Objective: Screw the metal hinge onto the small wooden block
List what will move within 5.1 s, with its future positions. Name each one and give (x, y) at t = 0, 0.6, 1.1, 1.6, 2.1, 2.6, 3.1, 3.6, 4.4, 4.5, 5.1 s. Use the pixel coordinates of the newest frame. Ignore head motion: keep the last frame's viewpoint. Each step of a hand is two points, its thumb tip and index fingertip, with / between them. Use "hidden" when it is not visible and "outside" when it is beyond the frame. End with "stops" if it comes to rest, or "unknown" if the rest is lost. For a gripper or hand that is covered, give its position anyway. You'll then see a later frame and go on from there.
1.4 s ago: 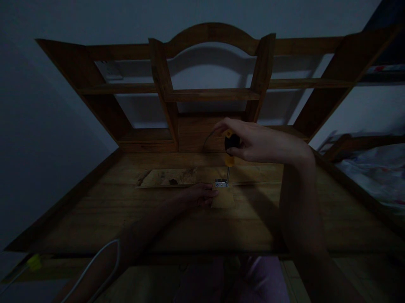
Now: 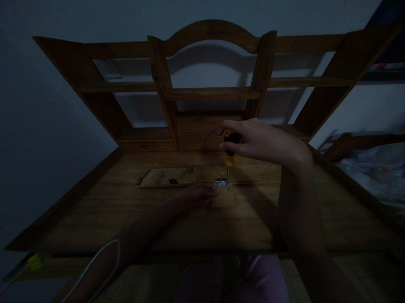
right hand: (223, 146)/(220, 141) (226, 140)/(223, 141) (226, 145)/(226, 143) (215, 144)/(223, 141) (233, 148)/(220, 140) (221, 145)/(225, 134) (219, 141)/(225, 137) (222, 150)/(223, 139) (233, 148)/(224, 140) (232, 147)/(225, 140) (225, 144)/(226, 139)

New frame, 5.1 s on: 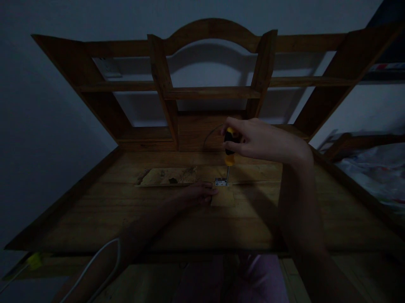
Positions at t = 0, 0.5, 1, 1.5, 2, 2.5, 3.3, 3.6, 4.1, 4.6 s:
yellow and black screwdriver: (230, 154) (227, 154) (229, 154) (232, 155) (232, 154) (232, 153) (233, 153) (232, 154) (229, 156) (236, 161)
right hand: (225, 144)/(226, 138) (224, 144)/(223, 140) (227, 141)/(224, 139) (231, 142)/(223, 140) (228, 145)/(223, 137) (225, 144)/(227, 133) (227, 149)/(226, 138) (225, 151)/(229, 146) (228, 150)/(222, 134) (233, 154)/(231, 149)

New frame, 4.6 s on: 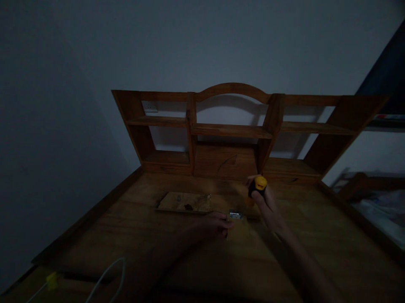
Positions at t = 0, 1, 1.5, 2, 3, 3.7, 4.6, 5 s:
right hand: (251, 189)/(248, 183) (264, 184)/(254, 176) (270, 176)/(253, 174) (266, 178)/(249, 175) (268, 180)/(255, 178) (267, 178)/(254, 177) (275, 179)/(256, 177) (275, 179)/(252, 176)

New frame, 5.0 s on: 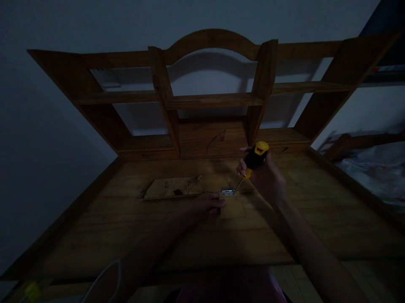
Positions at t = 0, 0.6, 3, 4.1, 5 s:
left hand: (228, 202)/(228, 205) (229, 202)/(228, 204) (220, 193)/(223, 199) (220, 196)/(222, 199) unknown
right hand: (267, 151)/(242, 151) (264, 154)/(243, 152) (267, 150)/(250, 149) (259, 160)/(256, 151) (268, 150)/(245, 148)

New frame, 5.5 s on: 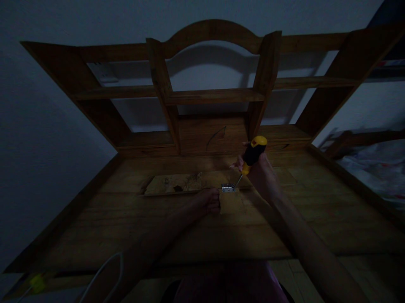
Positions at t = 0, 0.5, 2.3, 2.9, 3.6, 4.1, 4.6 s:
yellow and black screwdriver: (248, 162) (249, 163) (244, 162) (242, 161) (239, 160) (238, 159) (249, 161)
right hand: (261, 151)/(245, 147) (254, 158)/(254, 150) (237, 166)/(241, 154) (239, 165)/(236, 157) (232, 173)/(236, 158) (236, 169)/(235, 161) (232, 169)/(236, 159)

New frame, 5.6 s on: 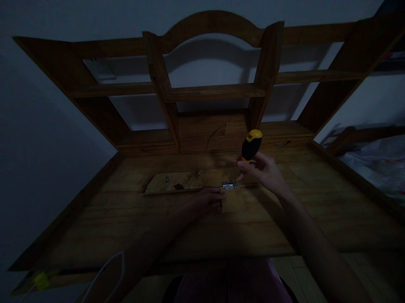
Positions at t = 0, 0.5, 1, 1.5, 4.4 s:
yellow and black screwdriver: (247, 156) (243, 155) (245, 153) (245, 156) (237, 160)
right hand: (237, 165)/(239, 160) (236, 166)/(237, 158) (241, 159)/(239, 154) (234, 165)/(244, 156) (248, 155)/(221, 144)

